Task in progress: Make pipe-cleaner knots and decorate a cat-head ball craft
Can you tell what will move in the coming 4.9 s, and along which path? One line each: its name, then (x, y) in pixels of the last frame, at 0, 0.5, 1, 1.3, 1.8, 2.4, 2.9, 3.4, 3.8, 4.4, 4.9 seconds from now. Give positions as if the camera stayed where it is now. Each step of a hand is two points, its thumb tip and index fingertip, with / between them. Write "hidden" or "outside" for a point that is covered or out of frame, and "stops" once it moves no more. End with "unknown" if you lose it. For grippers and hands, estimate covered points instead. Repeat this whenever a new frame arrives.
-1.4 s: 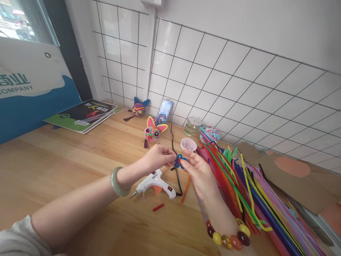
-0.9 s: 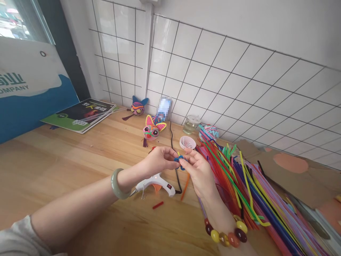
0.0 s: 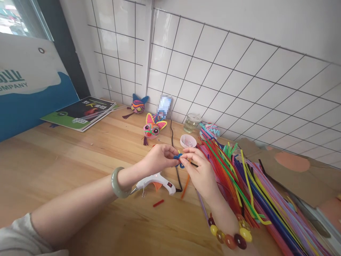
blue pipe-cleaner flower knot: (180, 160) (179, 157) (174, 147) (178, 152) (180, 156) (180, 156) (182, 161) (177, 151) (179, 154) (177, 153) (178, 156)
left hand: (181, 163)/(179, 157) (181, 161)/(179, 155) (176, 149)/(172, 145) (181, 154)/(177, 152) (182, 159)/(181, 156) (183, 158)/(178, 155) (185, 164)/(181, 160) (177, 154)/(177, 150) (180, 156)/(178, 154) (179, 151)/(177, 155) (182, 154)/(178, 158)
right hand: (183, 158)/(180, 160) (199, 149)/(197, 149) (224, 152)/(232, 147) (189, 159)/(184, 155) (189, 157)/(187, 160) (198, 155)/(197, 154) (195, 155)/(192, 159) (196, 157)/(197, 164) (182, 161)/(179, 159) (204, 151)/(202, 154) (182, 161)/(179, 159)

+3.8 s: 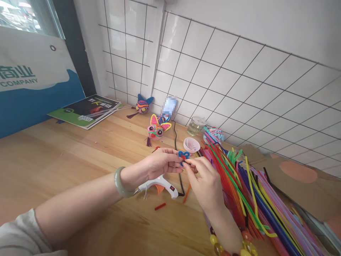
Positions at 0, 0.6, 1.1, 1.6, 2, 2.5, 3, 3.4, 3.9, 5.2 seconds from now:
blue pipe-cleaner flower knot: (184, 157) (181, 156) (183, 159) (181, 159) (179, 153) (182, 160) (178, 154) (180, 155) (180, 156) (183, 167)
left hand: (185, 159)/(183, 158) (184, 154)/(181, 158) (187, 158)/(182, 161) (186, 157)/(178, 160) (181, 151)/(177, 154) (187, 159)/(179, 161) (181, 152)/(176, 155) (184, 153)/(177, 156) (184, 155)/(177, 157) (188, 169)/(188, 158)
right hand: (187, 165)/(184, 163) (210, 157)/(208, 159) (186, 165)/(183, 163) (201, 160)/(199, 161) (258, 156)/(259, 172) (188, 165)/(187, 171) (244, 157)/(246, 160) (193, 162)/(191, 158) (200, 162)/(198, 164) (186, 162)/(186, 153)

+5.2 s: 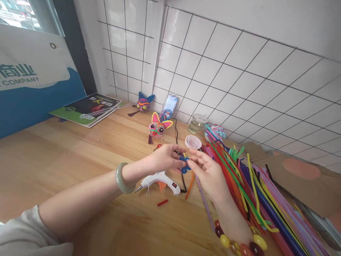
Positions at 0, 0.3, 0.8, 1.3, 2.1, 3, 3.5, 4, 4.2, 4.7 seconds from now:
blue pipe-cleaner flower knot: (185, 164) (192, 160) (202, 154) (185, 162) (183, 157) (184, 157) (184, 157) (192, 152) stops
cat-head ball with yellow and pink ears: (157, 128) (157, 128) (157, 128) (157, 128) (157, 128) (157, 127) (159, 127) (183, 141) (187, 147) (189, 151)
left hand: (190, 166)/(190, 155) (194, 167)/(193, 163) (152, 124)/(148, 126) (188, 165)/(188, 165) (183, 159)/(182, 159) (158, 127)/(148, 121) (163, 134)/(156, 121) (186, 152)/(180, 133) (191, 160)/(184, 139) (196, 163)/(186, 141)
right hand: (188, 159)/(188, 150) (196, 156)/(197, 148) (206, 152)/(209, 146) (189, 158)/(191, 150) (192, 158)/(195, 147) (187, 157)/(188, 151) (187, 155)/(189, 150) (197, 153)/(201, 148) (199, 154)/(204, 151) (198, 154)/(201, 152)

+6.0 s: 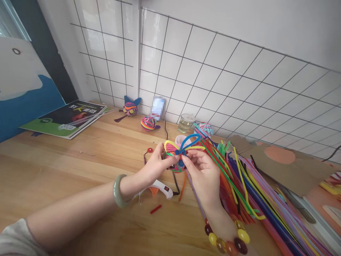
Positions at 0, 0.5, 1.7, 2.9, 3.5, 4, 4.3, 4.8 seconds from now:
left hand: (182, 155)/(176, 148) (181, 154)/(178, 149) (183, 156)/(180, 151) (181, 155)/(180, 154) (181, 157)/(184, 156) (181, 154)/(183, 156) stops
right hand: (184, 157)/(188, 154) (185, 156)/(188, 152) (186, 157)/(187, 152) (180, 157)/(182, 148) (183, 157)/(183, 149) (180, 162)/(183, 145) (181, 161)/(184, 144) (186, 157)/(184, 142)

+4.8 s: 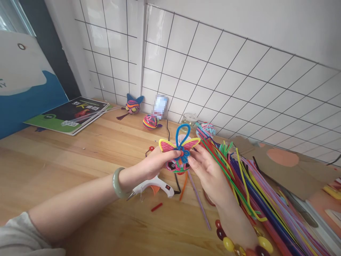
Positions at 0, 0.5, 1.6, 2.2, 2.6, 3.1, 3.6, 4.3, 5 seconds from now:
blue pipe-cleaner flower knot: (182, 155) (183, 156) (184, 158) (185, 160) (183, 157) (182, 158) (182, 159) (182, 158) (191, 163)
cat-head ball with yellow and pink ears: (178, 160) (179, 161) (180, 161) (180, 163) (179, 162) (178, 163) (178, 163) (177, 162) (173, 153)
left hand: (183, 152)/(186, 153) (186, 156)/(184, 149) (187, 157)/(190, 153) (186, 160)/(190, 154) (183, 155)/(186, 156) (186, 159)/(186, 157) (184, 156)/(187, 157) (179, 152)/(183, 155) (175, 151)/(178, 149)
right hand: (189, 156)/(187, 141) (186, 157)/(185, 148) (190, 156)/(188, 159) (189, 157)/(189, 160) (190, 155)/(188, 157) (185, 157)/(185, 158) (185, 157)/(186, 159) (185, 157)/(186, 159) (191, 161)/(191, 159)

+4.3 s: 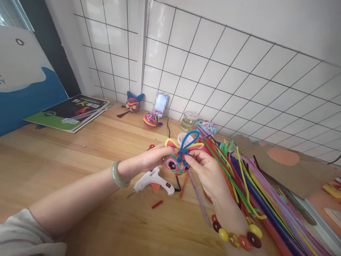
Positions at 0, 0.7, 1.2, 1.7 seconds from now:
blue pipe-cleaner flower knot: (183, 156) (191, 161) (182, 167) hidden
cat-head ball with yellow and pink ears: (177, 160) (173, 151) (168, 143) (162, 136)
white hot glue gun: (153, 179) (153, 179) (153, 179) (162, 171)
left hand: (180, 150)/(184, 153) (175, 149)/(179, 148) unknown
right hand: (185, 155)/(187, 157) (192, 159)/(191, 157) (179, 163)/(177, 162) (169, 174)/(167, 179)

